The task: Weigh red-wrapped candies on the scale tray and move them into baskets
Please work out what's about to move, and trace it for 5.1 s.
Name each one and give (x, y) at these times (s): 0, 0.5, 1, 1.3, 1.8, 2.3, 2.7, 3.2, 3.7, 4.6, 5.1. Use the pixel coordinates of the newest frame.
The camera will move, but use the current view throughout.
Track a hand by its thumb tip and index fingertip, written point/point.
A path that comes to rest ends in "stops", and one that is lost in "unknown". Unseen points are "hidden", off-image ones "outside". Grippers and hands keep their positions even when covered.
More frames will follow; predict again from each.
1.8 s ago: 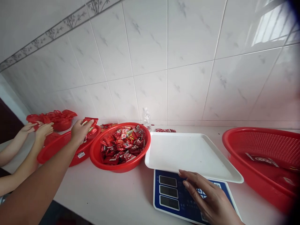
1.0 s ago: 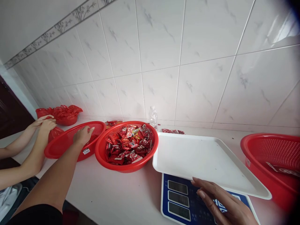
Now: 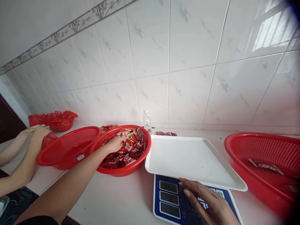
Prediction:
large red candy packet: hidden hidden hidden hidden (137, 136) (170, 154) (187, 170) (187, 170) (187, 170) (187, 170) (185, 164)
right hand: (188, 195)/(178, 180) (187, 194)/(177, 181) (187, 194)/(177, 181) (187, 194)/(177, 182) (188, 194)/(178, 182) (187, 193)/(178, 182) (188, 194)/(178, 183) (187, 193)/(177, 183) (186, 192)/(177, 183) (194, 186)/(185, 177) (184, 184)/(179, 166)

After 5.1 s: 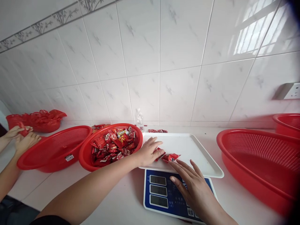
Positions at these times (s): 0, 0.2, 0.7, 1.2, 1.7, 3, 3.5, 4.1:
large red candy packet: (171, 157) (172, 158) (172, 158) (172, 158) (172, 158) (175, 150) (171, 155) (171, 155)
red wrapped candy: (159, 153) (157, 154) (157, 154) (157, 154) (163, 154) (160, 159) stops
red and white candy packet: hidden hidden hidden (136, 133) hidden (153, 149) (150, 146) (150, 146)
left hand: (162, 150)/(162, 143) (138, 137)/(141, 135) (127, 156)/(126, 152) (139, 136)/(138, 131) (168, 161)/(166, 146) (157, 158)/(156, 142) (126, 155)/(126, 149) (125, 147)/(122, 146)
right hand: (171, 176)/(167, 160) (172, 176)/(168, 162) (173, 177)/(169, 166) (173, 178)/(168, 169) (173, 174)/(169, 162) (176, 171)/(175, 155) (174, 173)/(171, 158) (174, 174)/(170, 162)

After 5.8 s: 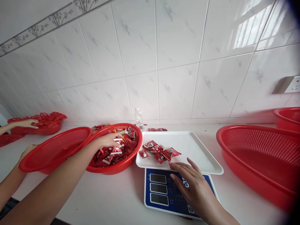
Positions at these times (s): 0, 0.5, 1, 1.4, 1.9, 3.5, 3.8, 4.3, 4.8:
large red candy packet: (171, 153) (171, 153) (171, 153) (171, 153) (171, 153) (171, 153) (159, 156) (196, 136) hidden
small orange-red candy: hidden (129, 127) (164, 140) (164, 140) (164, 140) hidden hidden hidden hidden
left hand: (122, 147)/(123, 138) (134, 126)/(133, 125) (161, 137)/(160, 135) (154, 135)/(156, 133) (137, 166)/(141, 159) stops
right hand: (172, 174)/(167, 164) (174, 175)/(168, 165) (174, 174)/(168, 165) (176, 172)/(169, 162) (172, 161)/(164, 147) (194, 148)/(193, 135) (154, 161)/(150, 149) (189, 136)/(192, 135) (228, 143)/(230, 140)

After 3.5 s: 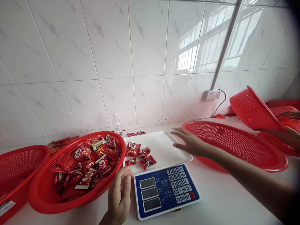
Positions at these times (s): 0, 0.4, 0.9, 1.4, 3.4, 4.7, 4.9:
large red candy packet: (149, 161) (144, 160) (171, 134) hidden hidden hidden hidden
left hand: (128, 176)/(132, 169) (127, 175)/(130, 168) (128, 176)/(132, 169) (128, 176)/(132, 169) (128, 174)/(129, 169) (111, 172)/(116, 164) (112, 172)/(108, 171)
right hand: (172, 145)/(170, 134) (142, 166)/(136, 155) (168, 135)/(169, 134) (191, 136)/(191, 133) (210, 136)/(209, 135) (159, 172)/(154, 166) (159, 172)/(154, 166)

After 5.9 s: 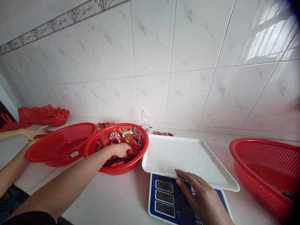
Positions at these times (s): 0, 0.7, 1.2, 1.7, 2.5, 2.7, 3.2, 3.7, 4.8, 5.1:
orange-red packet with gold lettering: hidden (128, 137) hidden hidden (140, 135) (159, 148) (171, 161) stops
left hand: (128, 158)/(129, 158) (133, 143)/(127, 147) (129, 165)/(135, 157) (130, 166)/(134, 160) (143, 141)/(144, 140) (156, 146)/(156, 145) (162, 138)/(161, 139) (135, 155)/(139, 144) (141, 157)/(141, 155) (130, 148)/(133, 148)

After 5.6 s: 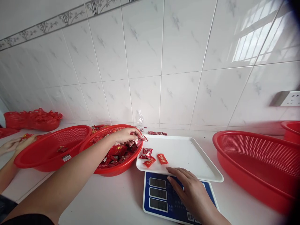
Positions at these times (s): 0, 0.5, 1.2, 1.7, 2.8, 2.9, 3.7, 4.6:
orange-red packet with gold lettering: (149, 162) (156, 168) (160, 165) (164, 160) (164, 160) (164, 160) (164, 159) hidden
red patterned candy: (146, 153) (150, 164) hidden hidden hidden hidden hidden hidden
bunch of red and white candies: (140, 138) (156, 150) (157, 152) (155, 149) (156, 148) (156, 149) (153, 150) (153, 150)
left hand: (140, 139)/(141, 138) (161, 163)/(156, 141) (156, 163)/(156, 143) (136, 140)/(137, 136) (164, 169)/(164, 153) (162, 163)/(163, 147) (143, 163)/(145, 151) (145, 163)/(146, 151)
right hand: (170, 175)/(165, 169) (170, 175)/(165, 169) (165, 178)/(164, 165) (167, 177)/(165, 166) (169, 175)/(164, 166) (168, 175)/(164, 166) (162, 166)/(161, 149) (225, 148)/(228, 141)

